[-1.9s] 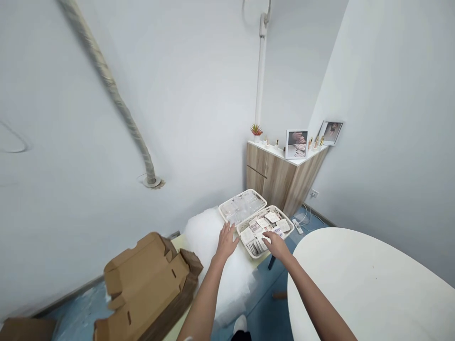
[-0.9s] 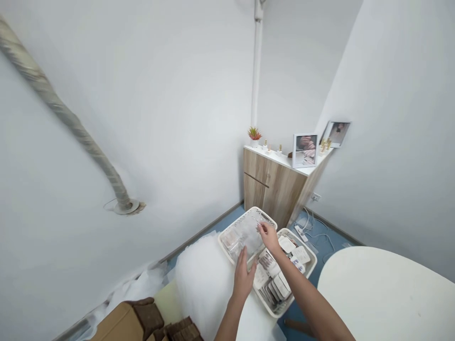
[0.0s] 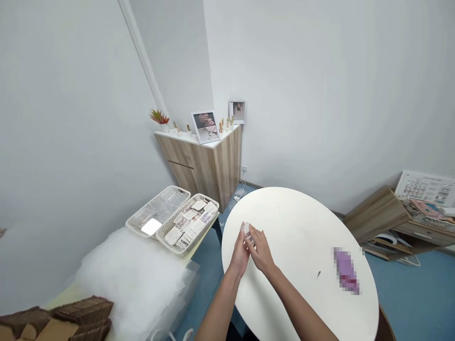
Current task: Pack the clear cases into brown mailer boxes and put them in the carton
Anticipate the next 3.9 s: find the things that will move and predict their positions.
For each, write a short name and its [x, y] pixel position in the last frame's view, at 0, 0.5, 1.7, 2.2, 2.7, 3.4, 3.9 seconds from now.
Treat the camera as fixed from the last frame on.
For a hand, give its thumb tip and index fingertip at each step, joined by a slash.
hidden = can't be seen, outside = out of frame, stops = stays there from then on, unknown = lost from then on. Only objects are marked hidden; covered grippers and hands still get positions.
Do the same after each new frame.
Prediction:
clear plastic case: [247, 232] [230, 233] [219, 237] [150, 226] hidden hidden hidden
clear plastic case: hidden hidden hidden hidden hidden [177, 220] [254, 260]
left hand: [241, 230]/[244, 222] [214, 238]/[223, 230] [188, 242]/[190, 241] [158, 243]/[157, 235] [156, 248]/[157, 236] [178, 218]/[189, 214] [245, 238]/[256, 238]
right hand: [247, 240]/[246, 225] [240, 229]/[233, 228] [215, 236]/[212, 236] [150, 225]/[150, 220] [142, 222]/[144, 219] [192, 216]/[193, 211] [251, 266]/[249, 239]

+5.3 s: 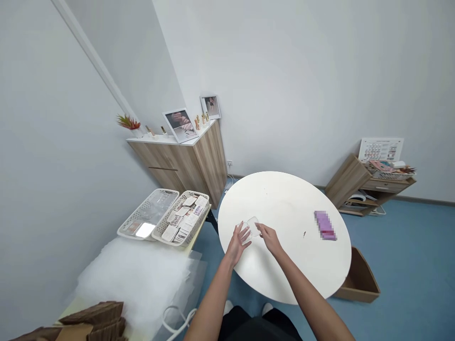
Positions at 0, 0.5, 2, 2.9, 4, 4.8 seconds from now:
clear plastic case: [252, 228] [253, 243] [250, 240] [255, 240] [259, 240] [266, 213]
card of dark red press-on nails: hidden hidden [200, 207] [261, 240] hidden [266, 214]
left hand: [236, 226]/[244, 222] [243, 240]/[239, 237] [189, 249]/[184, 235] [245, 251]/[246, 234] [266, 265]/[266, 248] [248, 234]/[251, 230]
right hand: [259, 226]/[253, 226] [268, 239]/[267, 242] [204, 206]/[202, 205] [269, 240]/[266, 236] [270, 253]/[261, 240] [274, 229]/[266, 220]

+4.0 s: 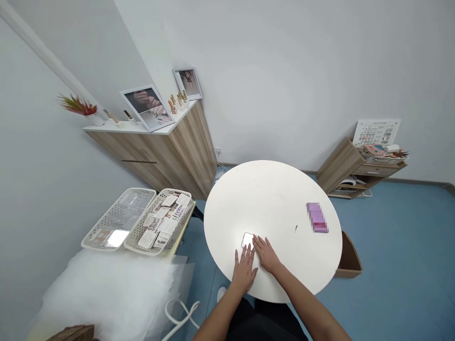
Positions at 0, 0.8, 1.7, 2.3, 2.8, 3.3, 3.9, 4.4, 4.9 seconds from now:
clear plastic case: [248, 242] [256, 210] stops
white foam wrapping sheet: hidden hidden [106, 302] [102, 309] [98, 317] [204, 254] [258, 246] [247, 242] [247, 242]
left hand: [256, 266]/[256, 249] [236, 235]/[240, 230] [143, 330]/[125, 325] outside/[96, 333] [102, 321]/[109, 299] [216, 254]/[223, 248] [258, 263]/[268, 255] [228, 244]/[236, 240] [244, 249]/[239, 234]
right hand: [261, 253]/[251, 240] [264, 227]/[257, 216] [143, 310]/[132, 301] [128, 303]/[123, 308] [125, 298]/[109, 307] [242, 237]/[236, 231] [298, 251]/[287, 245] [267, 247]/[266, 244] [258, 217]/[256, 204]

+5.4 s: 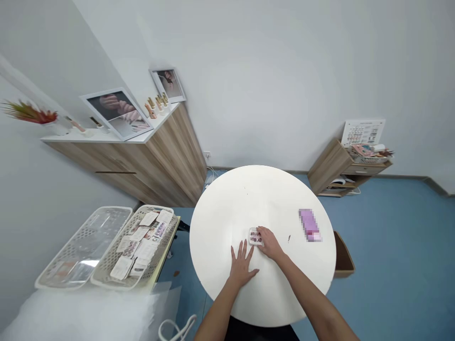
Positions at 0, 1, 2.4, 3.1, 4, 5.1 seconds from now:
clear plastic case: [255, 236] [253, 255] [253, 255] [253, 255] hidden hidden
card of dark red press-on nails: [255, 236] hidden hidden [250, 256] hidden hidden
white foam wrapping sheet: [252, 248] [254, 256] [251, 256] [249, 258] [251, 249] [249, 246]
left hand: [258, 269]/[253, 246] [238, 266]/[242, 266] [240, 275]/[245, 266] [242, 262]/[243, 265] [244, 264]/[252, 249] [244, 245]/[246, 241]
right hand: [261, 243]/[256, 229] [271, 271]/[266, 269] [262, 287]/[260, 277] [259, 273]/[256, 264] [257, 261]/[252, 248] [256, 245]/[254, 240]

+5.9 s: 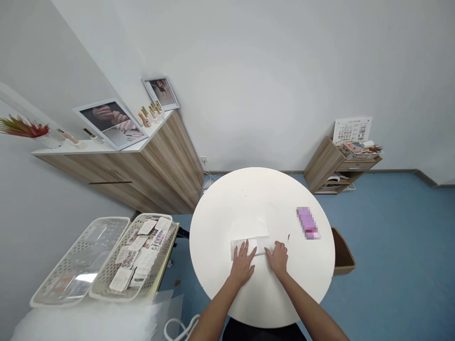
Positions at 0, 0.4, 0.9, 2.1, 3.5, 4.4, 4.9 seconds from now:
white foam wrapping sheet: [254, 246] [252, 249] [245, 251] [248, 241] [245, 223] stops
left hand: [252, 264]/[256, 247] [255, 272]/[258, 252] [235, 263]/[228, 256] [250, 264]/[255, 247] [242, 249]/[245, 234] outside outside
right hand: [268, 248]/[271, 242] [266, 254]/[262, 252] [263, 271]/[252, 253] [261, 260]/[251, 251] [255, 240]/[246, 231] outside outside

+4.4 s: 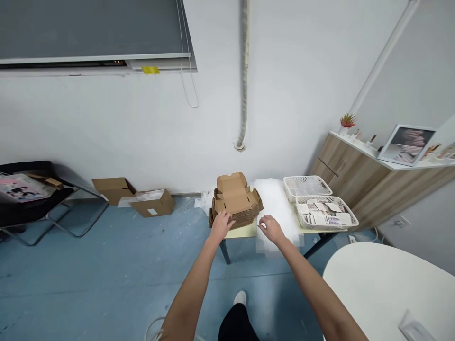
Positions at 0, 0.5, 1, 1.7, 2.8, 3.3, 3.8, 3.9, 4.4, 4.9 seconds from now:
brown cardboard mailer box: [233, 196] [232, 193] [230, 189] [315, 219] outside outside outside outside outside [377, 340]
left hand: [234, 220]/[232, 221] [231, 215]/[226, 209] [226, 204]/[227, 204] [292, 221]/[306, 221] outside outside outside outside outside outside
right hand: [261, 225]/[260, 225] [241, 214]/[242, 208] [242, 201]/[240, 200] [335, 235]/[326, 228] outside outside outside outside outside outside

